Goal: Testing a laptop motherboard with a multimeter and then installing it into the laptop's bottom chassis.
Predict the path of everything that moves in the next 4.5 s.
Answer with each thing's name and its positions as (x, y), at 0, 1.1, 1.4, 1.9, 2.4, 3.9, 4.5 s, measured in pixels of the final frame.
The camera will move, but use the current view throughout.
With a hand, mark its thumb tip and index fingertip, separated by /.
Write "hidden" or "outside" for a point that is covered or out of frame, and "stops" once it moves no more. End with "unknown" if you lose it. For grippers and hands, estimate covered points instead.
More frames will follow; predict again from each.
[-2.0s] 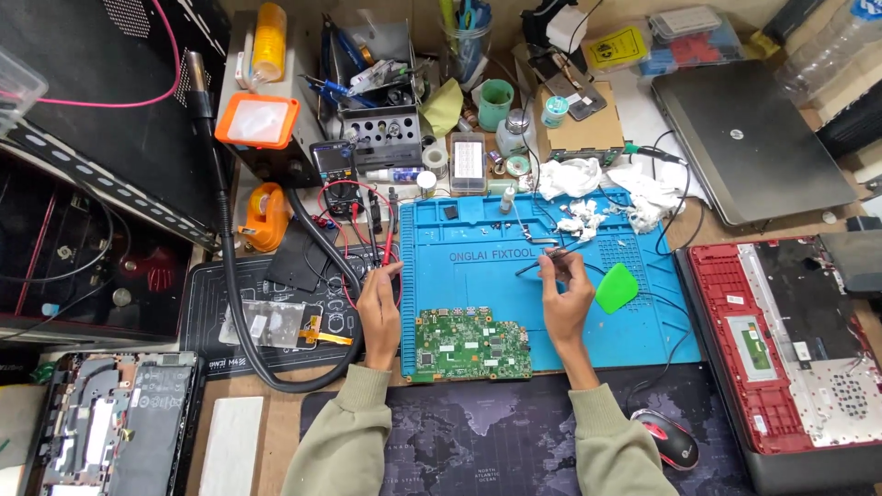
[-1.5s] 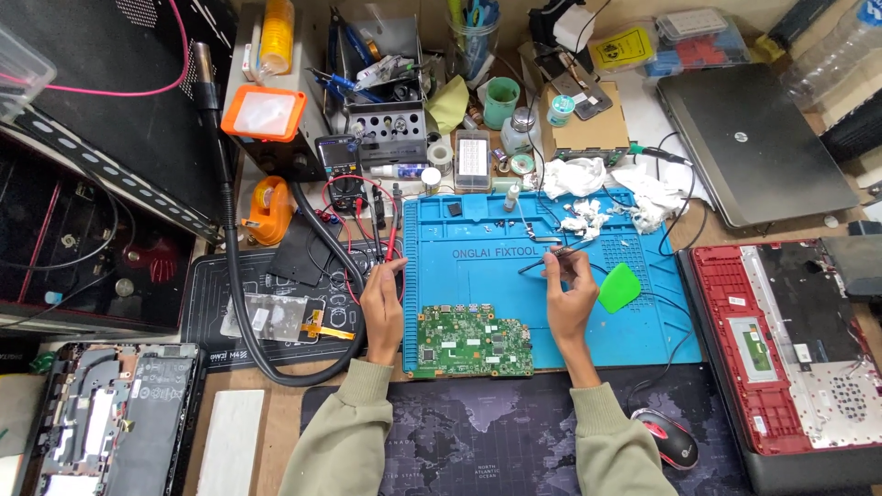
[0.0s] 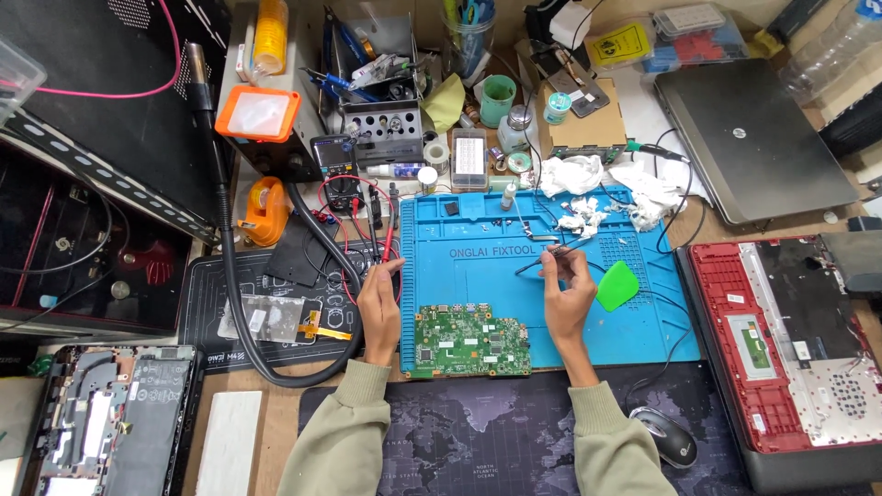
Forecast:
black tweezers: (551, 256) (534, 223) (477, 142) (432, 123) (423, 123) hidden hidden
left hand: (380, 272)/(406, 260) (384, 244)/(408, 237) (382, 244)/(405, 236) (382, 244)/(404, 235) (382, 244)/(404, 235) (383, 243)/(406, 235) (390, 250)/(412, 241)
right hand: (548, 254)/(549, 254) (514, 219)/(519, 220) (457, 148)/(459, 137) (419, 126)/(419, 117) (410, 124)/(412, 119) (411, 143)/(413, 128) (547, 228)/(542, 218)

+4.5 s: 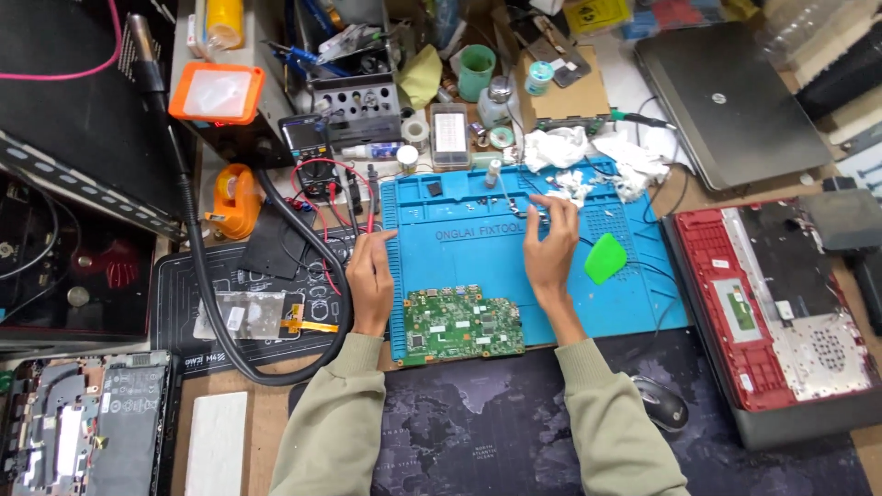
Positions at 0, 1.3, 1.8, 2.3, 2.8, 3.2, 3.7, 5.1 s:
small crumpled white tissue wad: (571, 190) (537, 227) (528, 236) (519, 235) (522, 240) (524, 236) (524, 235) (516, 247)
left hand: (375, 240)/(397, 229) (378, 282)/(397, 271) stops
right hand: (536, 208)/(530, 197) (549, 221)/(545, 207) (541, 228)/(531, 215) (517, 235)/(515, 221) (526, 230)/(526, 228) (527, 242)/(525, 227) (524, 240)/(527, 230) (521, 237)/(519, 238)

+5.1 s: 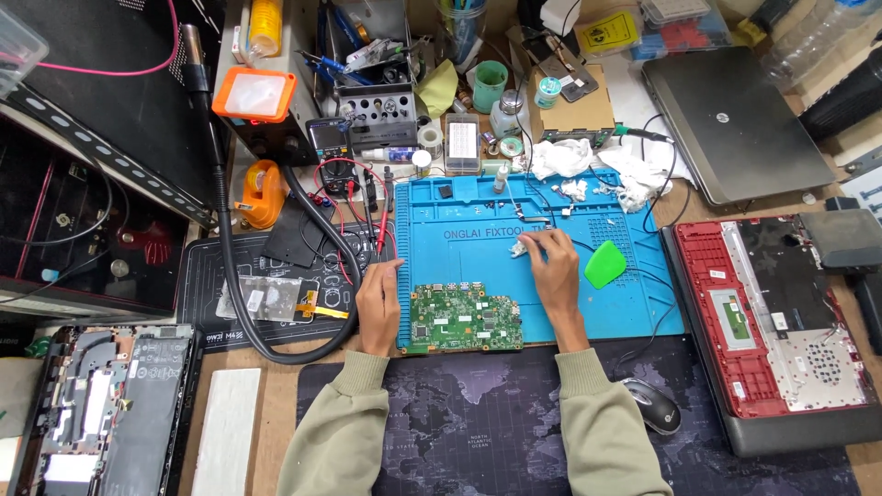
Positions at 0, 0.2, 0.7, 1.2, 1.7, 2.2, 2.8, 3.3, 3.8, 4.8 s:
small crumpled white tissue wad: (520, 247) (518, 246) (521, 242) (525, 239) (531, 235) (426, 285) stops
left hand: (387, 269)/(406, 262) (387, 268)/(406, 261) (389, 268)/(407, 261) (409, 277)/(415, 266) (444, 358)/(415, 276) (441, 353)/(409, 274) (442, 354)/(410, 274) (437, 339)/(408, 273) stops
right hand: (523, 236)/(522, 237) (523, 235)/(519, 235) (515, 249)/(515, 232) (522, 241)/(523, 234) (526, 236)/(529, 231) (429, 289)/(428, 286) (430, 301)/(432, 301) stops

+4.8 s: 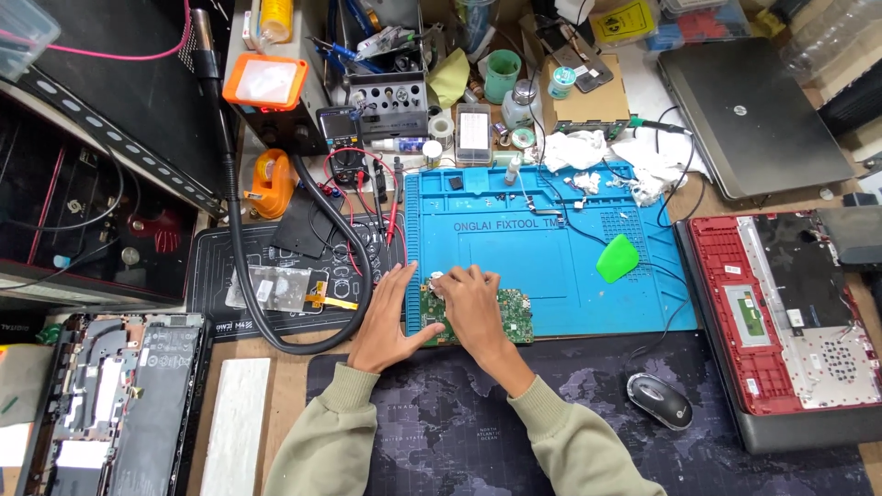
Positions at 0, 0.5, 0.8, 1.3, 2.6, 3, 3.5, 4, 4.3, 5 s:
left hand: (445, 329)/(419, 267) (447, 330)/(421, 267) (446, 330)/(420, 267) (445, 327)/(420, 268) (414, 251)/(415, 239) (414, 248)/(415, 240) (415, 249)/(415, 238) (427, 253)/(418, 239) stops

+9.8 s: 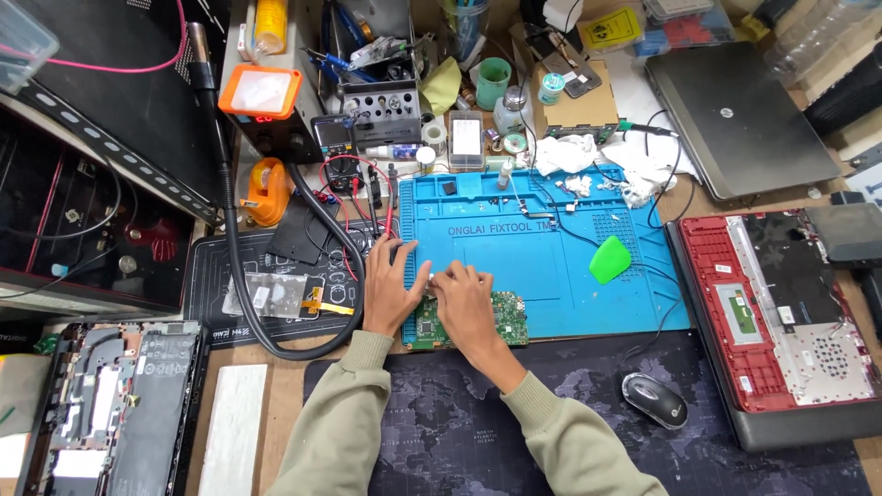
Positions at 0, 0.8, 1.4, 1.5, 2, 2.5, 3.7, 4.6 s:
small crumpled white tissue wad: (431, 280) (436, 298) (589, 199) (604, 207) (602, 215) stops
black hot air gun hose: (251, 318) (251, 318) hidden hidden hidden hidden (221, 341) (230, 335)
left hand: (429, 263)/(415, 246) (424, 261)/(415, 247) (420, 260)/(415, 246) (420, 259)/(414, 245) (419, 259)/(413, 245) (413, 259)/(412, 244) (341, 295)/(336, 269) (379, 246)/(381, 233)
right hand: (435, 285)/(435, 292) (437, 301)/(441, 304) (585, 220)/(598, 198) (583, 225)/(601, 199) (560, 222)/(569, 229) (560, 219)/(560, 242) stops

